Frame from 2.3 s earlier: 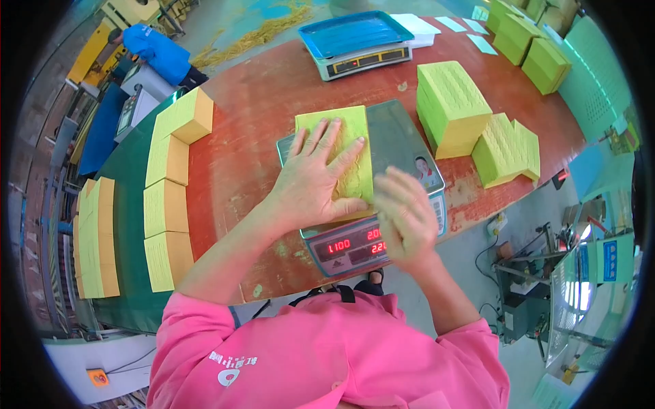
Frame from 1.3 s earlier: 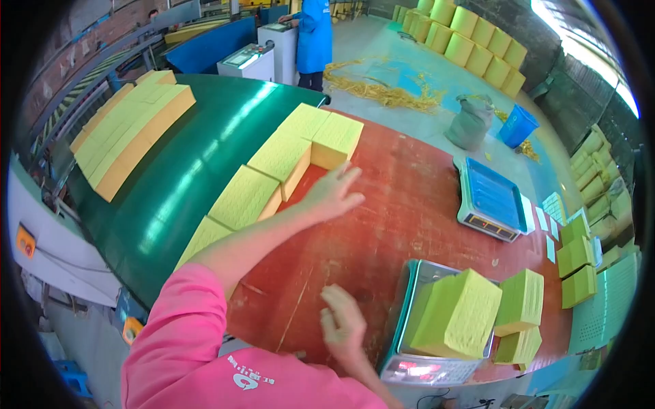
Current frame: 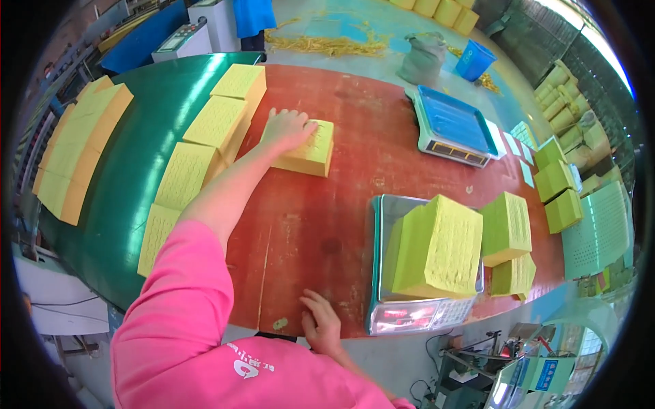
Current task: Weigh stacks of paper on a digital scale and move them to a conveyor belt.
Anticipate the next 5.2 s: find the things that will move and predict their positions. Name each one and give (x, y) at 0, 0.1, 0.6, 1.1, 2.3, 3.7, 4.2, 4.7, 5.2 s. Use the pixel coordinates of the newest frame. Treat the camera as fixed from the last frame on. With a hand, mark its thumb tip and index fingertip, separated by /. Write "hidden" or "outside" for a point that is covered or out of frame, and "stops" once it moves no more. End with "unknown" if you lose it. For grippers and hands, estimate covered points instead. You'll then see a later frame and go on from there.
yellow paper stack: (438, 248) (438, 248) (438, 248) (438, 248) (438, 248) (413, 272) (412, 260) (408, 252) (409, 243)
yellow paper stack: (304, 148) (315, 170) (303, 306) (291, 322) (471, 222) (449, 210) (448, 197) (441, 192) (448, 185)
left hand: (314, 128)/(302, 125) (320, 153)/(312, 147) (279, 309)/(265, 285) (272, 334)/(281, 319) (481, 202)/(458, 190) (413, 177)/(426, 176) (405, 184)/(407, 174) (397, 196)/(392, 191) (408, 187)/(409, 181)
right hand: (308, 309)/(306, 296) (317, 307)/(316, 294) (321, 306)/(328, 278) (317, 325)/(321, 299) (487, 227)/(473, 217) (485, 222)/(467, 202) (471, 198)/(448, 191) (465, 195)/(436, 185) (458, 192)/(441, 183)

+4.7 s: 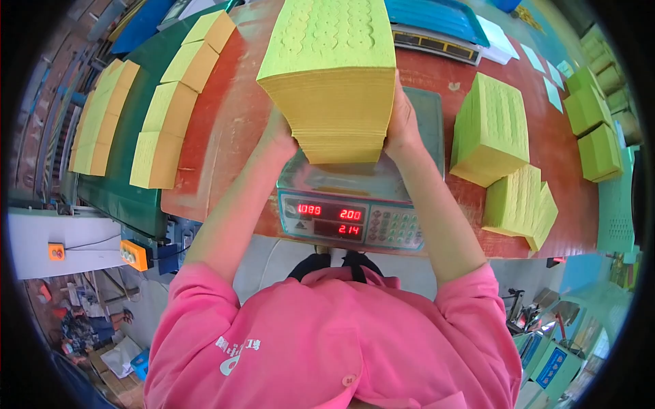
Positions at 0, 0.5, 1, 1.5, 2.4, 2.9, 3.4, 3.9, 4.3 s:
yellow paper stack: (341, 147) (346, 139) (333, 147) (333, 147) (333, 147) (316, 169) (337, 182) (490, 227) (553, 198)
yellow paper stack: (332, 61) (342, 54) (306, 94) (306, 94) (306, 94) (330, 94) (323, 125) (502, 197) (602, 187)
left hand: (298, 80)/(312, 80) (319, 70)/(333, 67) (237, 155)/(268, 117) (193, 199)/(222, 177) (216, 119)/(248, 103) (281, 108)/(300, 96) (258, 55)/(289, 65) (293, 67)/(350, 70) (611, 185)/(600, 180)
right hand: (400, 72)/(373, 70) (391, 70)/(377, 65) (413, 200)/(407, 165) (410, 268)/(395, 245) (407, 224)/(395, 199) (363, 165)/(377, 140) (347, 204)/(339, 194) (481, 251)/(468, 223) (581, 218)/(577, 203)

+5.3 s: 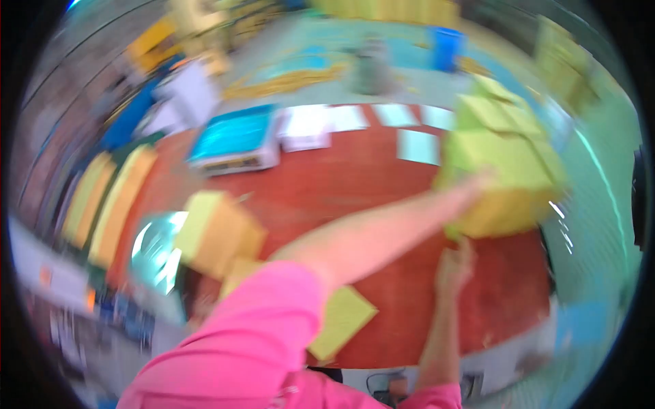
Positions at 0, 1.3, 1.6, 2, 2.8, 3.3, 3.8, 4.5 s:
yellow paper stack: (486, 223) hidden hidden (441, 219) stops
yellow paper stack: (496, 179) (463, 192) stops
yellow paper stack: hidden (116, 240) (125, 263) (121, 282) (151, 230) (151, 236) stops
yellow paper stack: (124, 208) (124, 208) (124, 208) (124, 208) (124, 208) (131, 209) (139, 258) (132, 281)
left hand: (504, 177)/(502, 185) (114, 232)/(119, 233) (124, 263)/(128, 256) (119, 278)/(129, 273) (156, 249)/(165, 246) (120, 203)/(121, 202) (135, 253)/(150, 244) (126, 290)/(130, 281)
right hand: (459, 258)/(470, 242) (123, 250)/(127, 243) (142, 289)/(145, 284) (125, 298)/(133, 288) (146, 237)/(150, 221) (128, 261)/(124, 241) (129, 256)/(131, 242) (131, 283)/(140, 274)

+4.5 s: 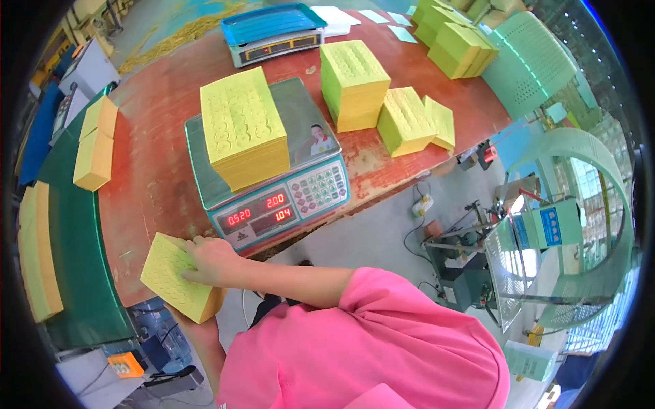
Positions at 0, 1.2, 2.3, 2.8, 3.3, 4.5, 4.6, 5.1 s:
yellow paper stack: (245, 128) (245, 128) (266, 159) (251, 155) (251, 155) (244, 175) (243, 195) (259, 171)
yellow paper stack: (184, 278) (230, 76) (243, 80) (228, 101) (228, 101) (227, 95) (231, 115) (208, 128)
left hand: (188, 300)/(176, 284) (187, 70)/(212, 79) (181, 97)/(206, 94) (128, 183)/(143, 167) (160, 253)/(172, 242) (196, 70)/(223, 76) (199, 88)/(229, 93) (171, 115)/(196, 119)
right hand: (188, 278)/(192, 252) (284, 54)/(267, 73) (294, 73)/(279, 77) (358, 115)/(332, 112) (361, 184)/(339, 188) (286, 122)/(271, 114) (289, 152)/(284, 133) (275, 199)/(261, 196)

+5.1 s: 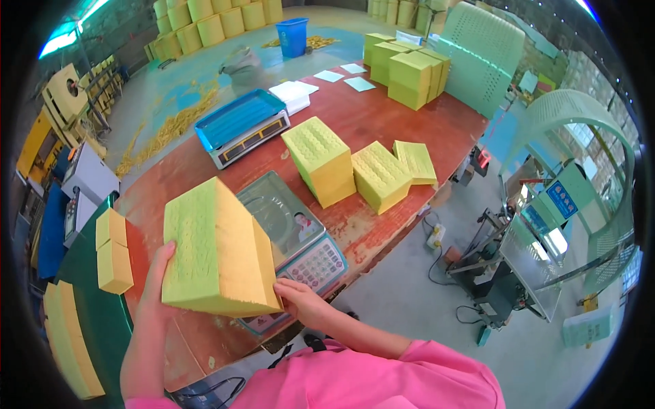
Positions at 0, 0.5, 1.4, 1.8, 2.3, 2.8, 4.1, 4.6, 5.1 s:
yellow paper stack: (256, 268) (389, 128) (406, 113) (402, 106) (393, 103) stops
yellow paper stack: (203, 245) (327, 112) (390, 86) (388, 81) (395, 79) stops
yellow paper stack: (115, 267) (115, 267) (115, 267) (115, 267) (115, 267) (115, 267) (172, 308) (210, 371) (198, 255)
left hand: (170, 242)/(191, 239) (273, 106)/(288, 105) (391, 80)/(380, 90) (392, 78)/(388, 80) (363, 134)/(352, 138) (180, 359)/(188, 350) (162, 291)/(161, 295) (191, 357)/(193, 355) (191, 259)/(201, 241)
right hand: (278, 287)/(265, 286) (400, 150)/(383, 143) (415, 116)/(415, 114) (404, 125)/(403, 121) (390, 151)/(382, 150) (239, 355)/(231, 357) (233, 360)/(229, 360) (247, 397)/(234, 383) (238, 287)/(219, 252)

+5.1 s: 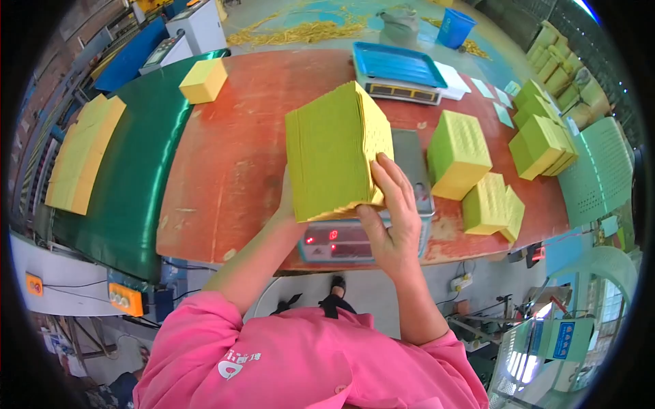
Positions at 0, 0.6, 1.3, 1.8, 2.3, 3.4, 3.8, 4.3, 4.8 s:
yellow paper stack: (338, 153) (376, 143) (376, 155) stops
left hand: (317, 151)/(335, 142) (313, 172)/(316, 166) (355, 130)/(346, 113) (358, 120)/(350, 112) (355, 110)/(351, 113) (376, 167)/(385, 131) (365, 188)/(382, 130) (374, 194)/(383, 128) (212, 72)/(201, 69)
right hand: (359, 210)/(375, 168) (380, 185)/(379, 157) (395, 130)/(396, 113) (391, 117)/(392, 112) (390, 116)/(389, 112) (396, 186)/(392, 169) (395, 206)/(392, 179) (375, 200)/(389, 159) (257, 223)/(253, 207)

